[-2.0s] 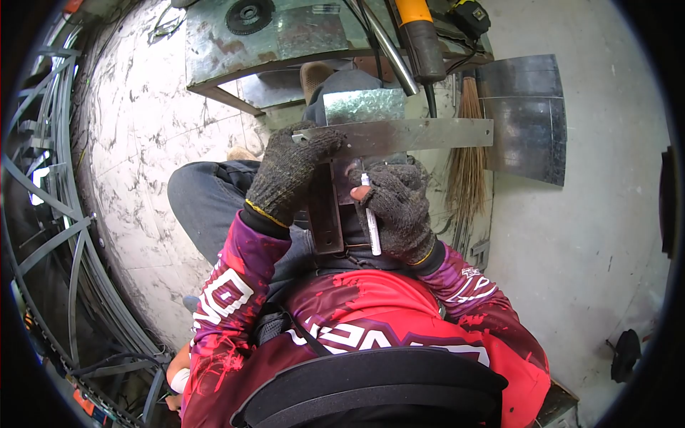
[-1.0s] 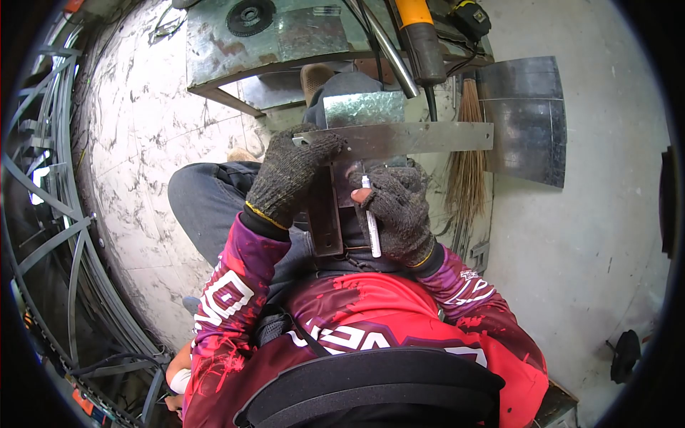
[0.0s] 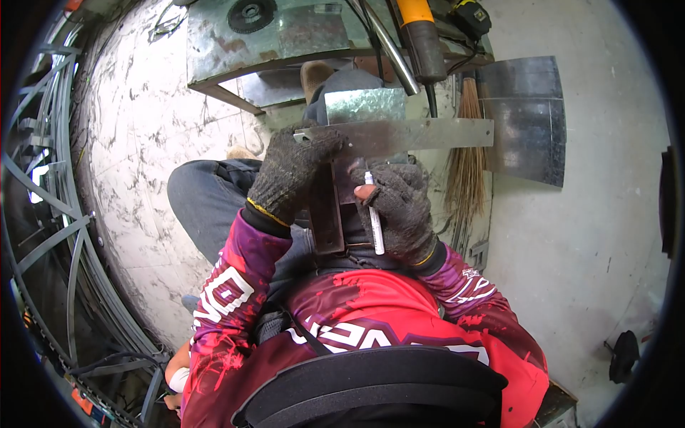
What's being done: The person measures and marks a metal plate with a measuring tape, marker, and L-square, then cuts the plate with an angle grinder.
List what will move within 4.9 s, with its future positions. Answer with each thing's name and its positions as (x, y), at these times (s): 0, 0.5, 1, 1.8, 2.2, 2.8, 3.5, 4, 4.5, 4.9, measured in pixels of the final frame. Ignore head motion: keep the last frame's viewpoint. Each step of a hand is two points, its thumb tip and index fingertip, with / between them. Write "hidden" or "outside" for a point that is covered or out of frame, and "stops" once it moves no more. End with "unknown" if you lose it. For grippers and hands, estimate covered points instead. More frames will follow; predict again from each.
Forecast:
steel L-square: (365, 138) (365, 139) (362, 137) (362, 139) (366, 136) (365, 136) (363, 139) (358, 131) (207, 94) (219, 43)
small shiny metal plate: (369, 153) (369, 156) (368, 153) (369, 153) (369, 151) (368, 151) (370, 153) (362, 149) (362, 138) (359, 142)
white marker: (374, 214) (408, 214) (389, 88) (368, 99) (424, 85) (390, 90) (367, 93) (445, 189) (418, 188) (426, 176)
left hand: (327, 157)/(340, 141) (330, 141)/(342, 141) (335, 143)/(336, 137) (335, 142)/(338, 138) (334, 146)/(338, 142) (336, 145)/(338, 140) (336, 138)/(337, 135) (327, 134)/(329, 132) (163, 130)/(175, 126) (178, 70)/(185, 62)
right hand: (370, 209)/(359, 190) (390, 207)/(395, 183) (359, 122)/(349, 94) (345, 133)/(336, 110) (402, 123)/(381, 100) (373, 124)/(351, 103) (349, 130)/(336, 111) (415, 181)/(437, 167) (382, 188)/(413, 165) (398, 176)/(418, 157)

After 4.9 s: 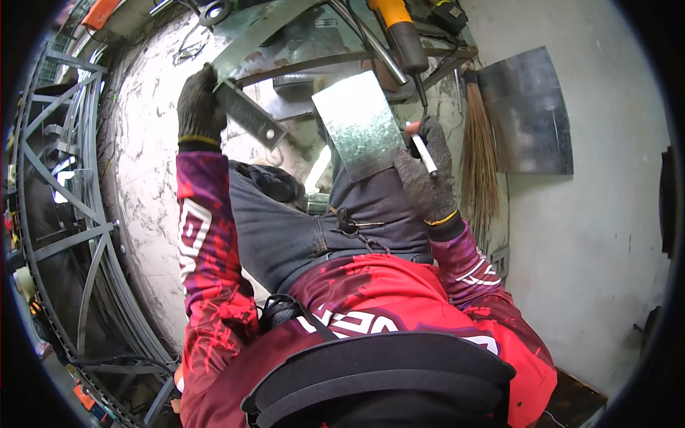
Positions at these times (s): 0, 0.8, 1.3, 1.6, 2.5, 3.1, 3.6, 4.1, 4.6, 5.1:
steel L-square: (241, 51) (236, 26) (248, 26) (242, 31) stops
small shiny metal plate: (361, 126) (371, 120) (371, 113) (367, 95) outside outside stops
white marker: (422, 150) (442, 130) (443, 127) (444, 120) (402, 99) (421, 98) (453, 91) (430, 68) (418, 76) (391, 58)
small marker cap: hidden (323, 19) (323, 19) (323, 19) hidden hidden hidden (364, 64) (380, 76) (347, 52)
left hand: (207, 73)/(212, 68) (213, 40)/(212, 43) (221, 42)/(199, 43) (273, 94)/(287, 96) outside outside (323, 26)/(318, 22) (347, 82)/(348, 67) (357, 97)/(362, 81) (338, 78)/(339, 71)
right hand: (397, 153)/(412, 133) (421, 134)/(429, 120) (424, 132)/(431, 116) (419, 123)/(431, 105) (382, 103)/(382, 89) (404, 101)/(401, 93) (432, 90)/(427, 82) (416, 66)/(403, 62) (404, 76)/(391, 72) (364, 70)/(354, 59)

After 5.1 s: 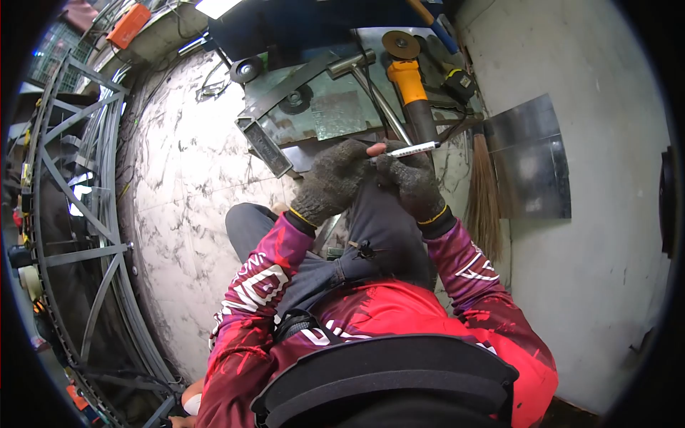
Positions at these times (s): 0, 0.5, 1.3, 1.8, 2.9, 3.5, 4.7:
small shiny metal plate: (218, 5) (218, 5) (218, 5) (218, 5) outside outside outside
white marker: (407, 151) (317, 91) (317, 91) (317, 91) hidden hidden hidden
yellow and black angle grinder: (411, 91) (409, 86) outside outside outside outside outside
small marker cap: (375, 158) (291, 70) (291, 70) hidden hidden hidden hidden
left hand: (362, 162)/(363, 155) (300, 105)/(296, 96) (550, 58)/(535, 49) outside (225, 9)/outside (241, 8)/outside (245, 1)/outside
right hand: (384, 159)/(376, 147) (399, 104)/(420, 91) outside unknown

